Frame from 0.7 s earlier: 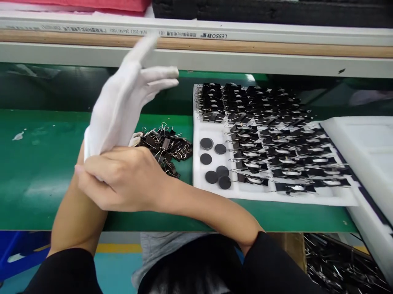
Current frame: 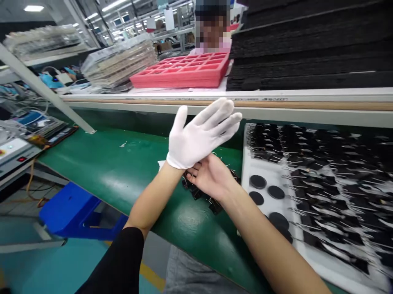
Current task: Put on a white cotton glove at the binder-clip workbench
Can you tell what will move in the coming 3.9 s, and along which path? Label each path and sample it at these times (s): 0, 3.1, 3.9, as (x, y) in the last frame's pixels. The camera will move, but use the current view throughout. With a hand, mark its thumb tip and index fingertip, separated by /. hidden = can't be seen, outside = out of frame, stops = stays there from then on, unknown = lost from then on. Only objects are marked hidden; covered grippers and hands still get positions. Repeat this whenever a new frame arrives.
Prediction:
left hand: (190, 100)/(230, 96) (184, 116)/(187, 113) (205, 168)/(207, 162)

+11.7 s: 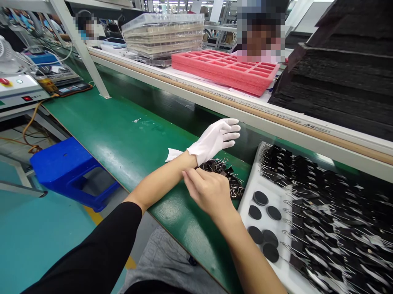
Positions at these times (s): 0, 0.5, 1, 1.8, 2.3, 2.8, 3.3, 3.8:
white cotton glove with stained fingertips: (174, 154) (174, 154) (191, 154) (229, 143) (290, 173) (271, 171) (280, 166) (292, 166)
left hand: (230, 127)/(237, 122) (228, 134)/(233, 130) (194, 153)/(190, 148) (247, 128)/(229, 135) (256, 129)/(246, 140) (250, 151)/(248, 156) (275, 148)/(254, 162) (255, 147)/(258, 141)
right hand: (186, 172)/(192, 183) (177, 202)/(179, 204) (179, 221)/(176, 218) (210, 165)/(219, 158) (282, 156)/(283, 163) (268, 155)/(266, 165) (259, 160)/(254, 166) (282, 152)/(276, 156)

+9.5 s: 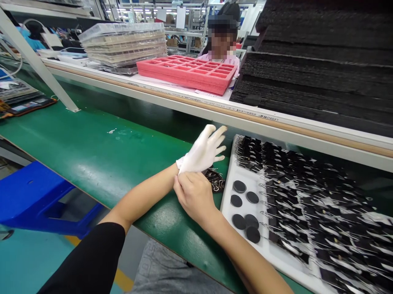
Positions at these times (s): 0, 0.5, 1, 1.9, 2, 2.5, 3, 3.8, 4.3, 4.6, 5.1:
white cotton glove with stained fingertips: (203, 152) (205, 154) (205, 150) (204, 151) (206, 156) (197, 149) (201, 154) (198, 155) (199, 157) (190, 136) (175, 141)
left hand: (218, 128)/(232, 131) (226, 133)/(239, 132) (211, 123)/(228, 125) (197, 105)/(238, 103) (198, 107)/(241, 112) (218, 128)/(210, 134) (223, 147)/(222, 143) (211, 149)/(209, 147) (216, 150)/(219, 141) (205, 135)/(201, 134) (188, 138)/(176, 134)
right hand: (177, 176)/(179, 189) (172, 179)/(175, 192) (192, 182)/(193, 191) (175, 168)/(173, 158) (173, 171)/(171, 163) (199, 173)/(199, 175) (179, 185)/(182, 193) (199, 179)/(198, 177) (184, 190)/(181, 195) (166, 221)/(159, 212) (178, 255)/(180, 259)

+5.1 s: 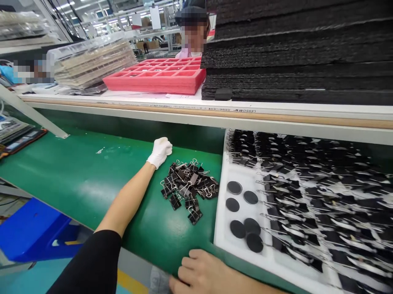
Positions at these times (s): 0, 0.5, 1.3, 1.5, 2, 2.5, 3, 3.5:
left hand: (173, 146)/(160, 144) (179, 142)/(171, 144) (176, 142)/(175, 144) (177, 142)/(173, 146) (176, 145)/(166, 151) (175, 142)/(166, 151) (172, 149)/(174, 138) (172, 146)/(172, 139)

